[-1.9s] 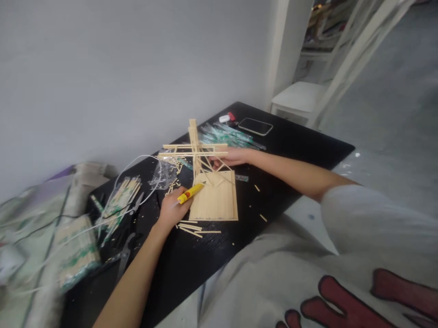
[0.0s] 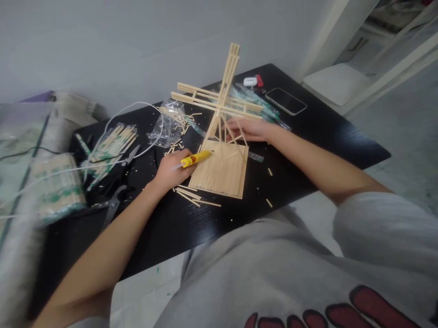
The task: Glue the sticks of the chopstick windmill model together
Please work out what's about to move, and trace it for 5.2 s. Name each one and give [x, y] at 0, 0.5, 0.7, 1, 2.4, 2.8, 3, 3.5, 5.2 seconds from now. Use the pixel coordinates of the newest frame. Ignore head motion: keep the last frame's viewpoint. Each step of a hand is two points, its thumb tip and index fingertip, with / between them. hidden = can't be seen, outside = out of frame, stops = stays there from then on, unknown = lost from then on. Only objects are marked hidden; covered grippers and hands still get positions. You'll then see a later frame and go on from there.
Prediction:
yellow hot glue gun: [195, 159] [198, 158] [198, 158] [199, 158] [205, 156] stops
left hand: [193, 163]/[189, 163] [195, 163]/[191, 162] [195, 162]/[192, 162] [195, 163]/[193, 161] [197, 163]/[198, 159] stops
right hand: [221, 127]/[222, 126] [221, 126]/[224, 125] [222, 126]/[225, 125] [224, 127]/[224, 126] [225, 128]/[233, 127] stops

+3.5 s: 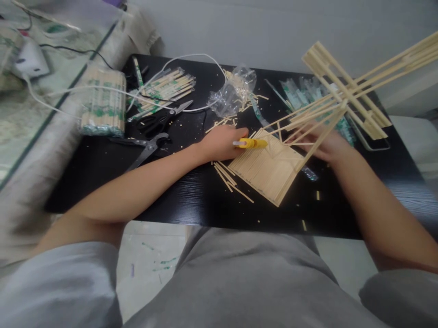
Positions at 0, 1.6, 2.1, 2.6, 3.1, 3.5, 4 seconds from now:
yellow hot glue gun: [252, 144] [251, 144] [249, 145] [243, 145] [237, 142] stops
left hand: [239, 146]/[241, 143] [238, 146]/[240, 143] [238, 147]/[238, 143] [235, 147]/[234, 145] [232, 144]/[228, 144] stops

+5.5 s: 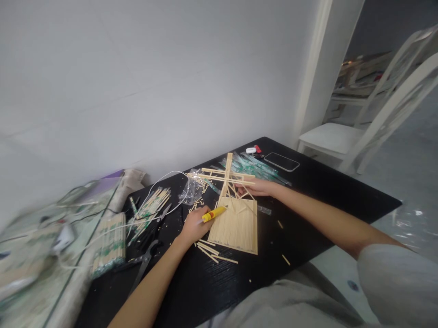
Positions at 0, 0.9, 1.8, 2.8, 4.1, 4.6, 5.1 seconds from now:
yellow hot glue gun: [213, 214] [212, 214] [217, 214] [218, 214] [221, 211] stops
left hand: [210, 218]/[208, 220] [210, 218]/[208, 219] [214, 218]/[212, 218] [215, 218]/[212, 218] [215, 218]/[215, 215] stops
right hand: [232, 188]/[238, 187] [230, 186]/[238, 186] [233, 186]/[237, 186] [234, 186]/[237, 186] [240, 185]/[239, 186] [236, 185]/[241, 183] [236, 186]/[242, 184]

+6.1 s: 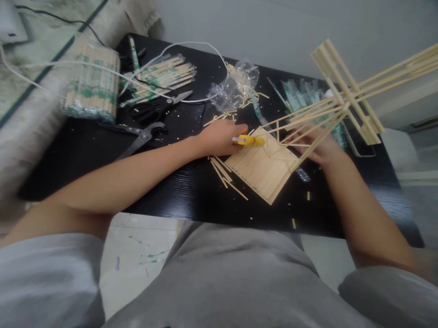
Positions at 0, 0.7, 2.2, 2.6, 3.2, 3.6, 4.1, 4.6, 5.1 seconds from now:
yellow hot glue gun: [250, 140] [250, 140] [252, 141] [243, 143] [236, 139] stops
left hand: [238, 144]/[239, 140] [239, 143]/[240, 140] [239, 145]/[240, 140] [232, 144]/[233, 141] [231, 141]/[227, 141] stops
right hand: [283, 125]/[295, 128] [285, 127]/[295, 129] [286, 127]/[292, 130] [284, 127]/[286, 128] [287, 122]/[286, 128] [293, 120]/[288, 128] stops

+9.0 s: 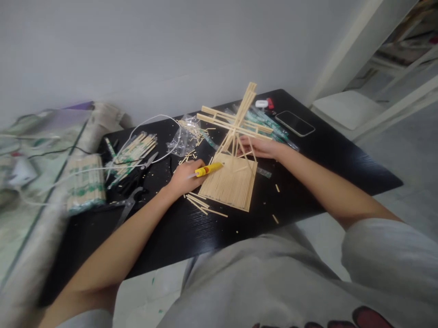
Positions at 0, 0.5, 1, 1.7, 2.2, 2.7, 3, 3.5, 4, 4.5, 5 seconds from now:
yellow hot glue gun: [207, 169] [208, 170] [209, 169] [211, 169] [212, 169] [213, 168] stops

